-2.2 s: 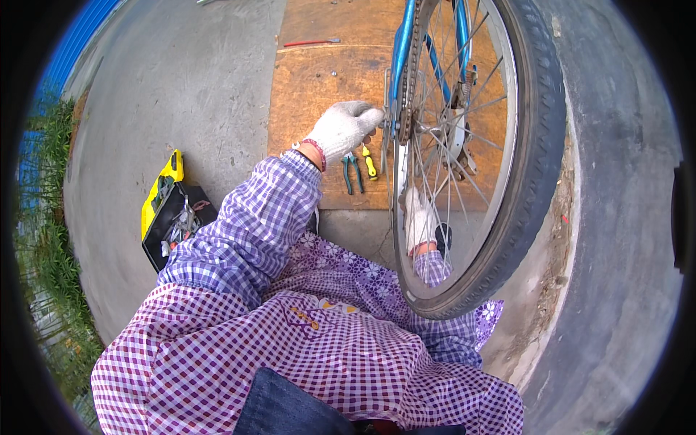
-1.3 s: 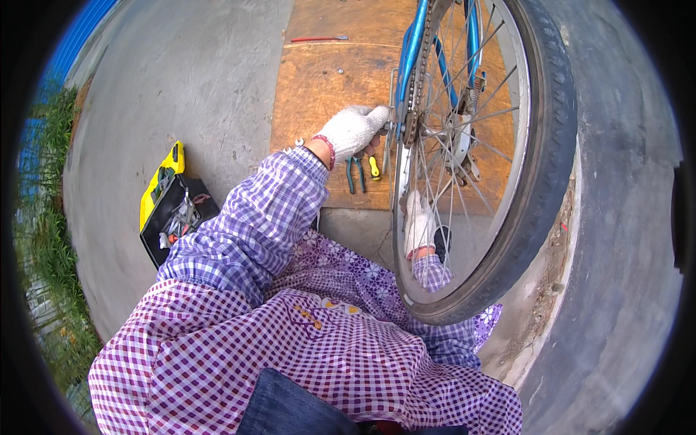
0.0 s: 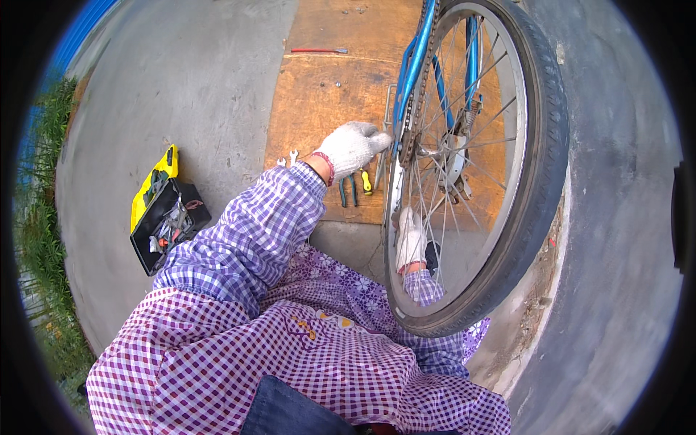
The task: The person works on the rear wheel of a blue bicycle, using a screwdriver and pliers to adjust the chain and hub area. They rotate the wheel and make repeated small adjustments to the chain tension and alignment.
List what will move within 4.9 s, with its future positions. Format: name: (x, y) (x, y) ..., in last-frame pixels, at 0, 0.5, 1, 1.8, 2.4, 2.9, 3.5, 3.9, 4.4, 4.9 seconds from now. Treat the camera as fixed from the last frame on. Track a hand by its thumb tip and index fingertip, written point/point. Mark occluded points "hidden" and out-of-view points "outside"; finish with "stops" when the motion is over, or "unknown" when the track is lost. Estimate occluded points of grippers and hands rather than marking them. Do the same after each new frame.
bicycle rear wheel: (468, 161) (433, 147) (420, 147) (443, 171) (436, 173) (408, 179) (399, 180) (422, 183) (444, 172) (454, 175)
bicycle chain: (421, 89) (394, 59) (377, 48) (413, 77) (405, 86) (393, 102) (391, 110) (405, 108) (413, 91) (425, 90)
left hand: (389, 137)/(379, 150) (329, 66)/(336, 55) (297, 63)/(317, 51) (374, 103)/(383, 91) (374, 107)/(381, 97) (356, 132)/(363, 121) (361, 140)/(365, 128) (376, 138)/(382, 125) (401, 116)/(403, 110) (421, 114)/(422, 107)
right hand: (407, 209)/(401, 210) (366, 206)/(353, 208) (342, 215)/(340, 218) (372, 212)/(361, 217) (372, 209)/(363, 213) (354, 207)/(348, 210) (350, 208)/(343, 212) (362, 212)/(355, 213) (374, 202)/(368, 202) (385, 206)/(379, 206)

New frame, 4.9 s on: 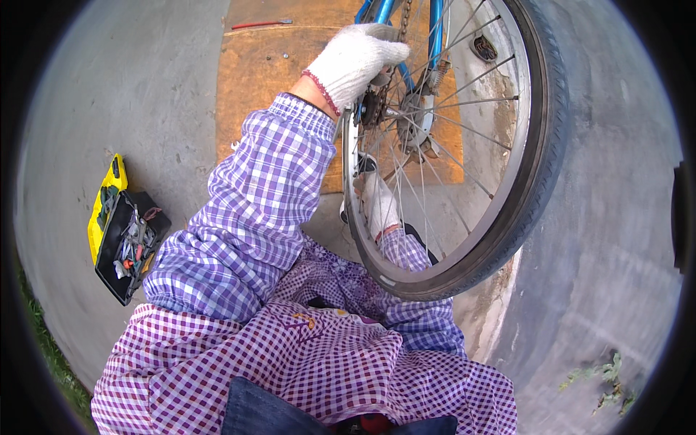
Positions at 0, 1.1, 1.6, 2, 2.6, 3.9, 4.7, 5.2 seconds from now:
bicycle rear wheel: (448, 130) (455, 127) (497, 132) (452, 129) (453, 126) (452, 129) stops
bicycle chain: (403, 27) (410, 21) (390, 58) stops
small metal axle nut: hidden (345, 109) (345, 109) (362, 117) (365, 113) (363, 119) (358, 122) (351, 123)
left hand: (406, 51)/(404, 44) (406, 43)/(398, 25) (409, 65)/(385, 74) (364, 105)/(351, 129) (370, 102)/(358, 123) (365, 112)/(351, 136) (359, 114)/(349, 127) (356, 111)/(340, 140)
right hand: (367, 177)/(360, 178) (377, 189)/(366, 189) (415, 189)/(399, 190) (386, 186)/(378, 189) (389, 183)/(376, 187) (388, 187)/(374, 190) (382, 188)/(370, 190) (378, 192)/(368, 193)

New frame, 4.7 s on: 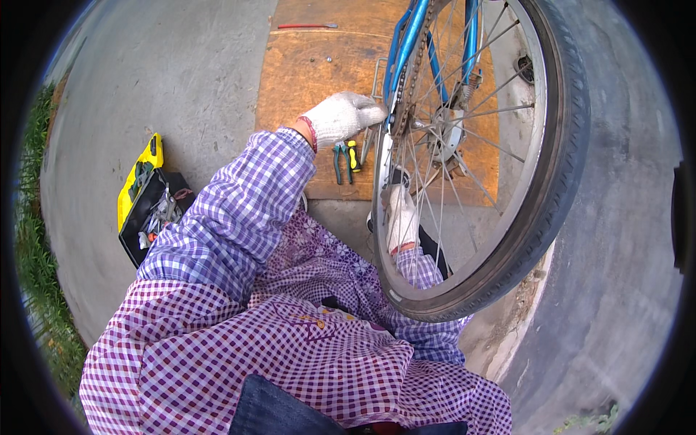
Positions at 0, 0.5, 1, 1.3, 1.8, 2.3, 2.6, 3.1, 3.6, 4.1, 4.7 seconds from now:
bicycle rear wheel: (472, 137) (467, 136) (475, 139) (483, 145) (486, 146) (482, 138) (478, 136) (476, 136) (471, 131) (455, 140) (447, 147)
small metal axle nut: (382, 120) (375, 120) (387, 118) (406, 119) (408, 117) (387, 115) stops
left hand: (383, 112)/(372, 124) (379, 108)/(363, 134) (394, 108)/(375, 131) (415, 111)/(399, 131) (412, 138)/(402, 131) (418, 144)/(419, 150) (406, 138)/(407, 139) (402, 140)/(401, 146) (396, 139)/(392, 141) (374, 79)/(371, 79) (357, 75)/(366, 75)
right hand: (399, 188)/(388, 190) (395, 191)/(386, 192) (408, 192)/(395, 194) (422, 194)/(409, 194) (429, 192)/(416, 193) (422, 189)/(409, 190) (412, 188)/(405, 188) (414, 187)/(400, 188) (401, 195)/(402, 190) (387, 198)/(380, 202) (365, 199)/(362, 202)

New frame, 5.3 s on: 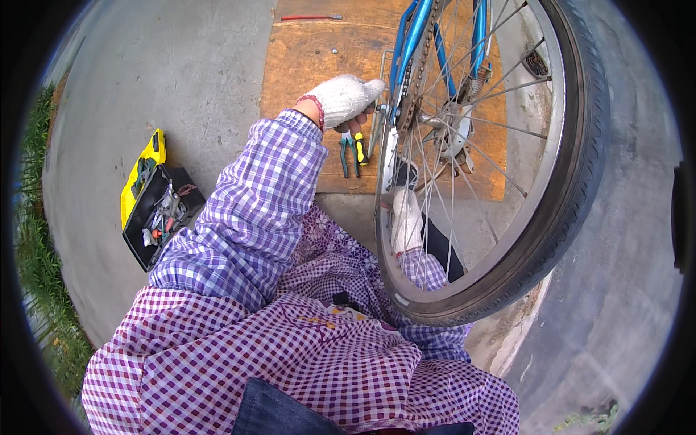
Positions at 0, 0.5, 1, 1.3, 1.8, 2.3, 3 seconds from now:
bicycle rear wheel: (481, 137) (469, 108) (473, 96) (466, 87) (480, 53) (490, 48) (480, 80)
small metal axle nut: (380, 108) (352, 84) (346, 75) (334, 73) (312, 19) (311, 7) (329, 50)
left hand: (382, 84)/(367, 111) (355, 77)/(348, 89) (347, 65)/(340, 89) (335, 61)/(330, 90) (305, 8)/(311, 20) outside/(299, 32) (331, 39)/(318, 73)
right hand: (398, 190)/(391, 191) (389, 174)/(381, 177) (389, 167)/(384, 171) (380, 160)/(377, 164) (376, 147)/(373, 156) (387, 147)/(376, 162) (385, 166)/(379, 174)

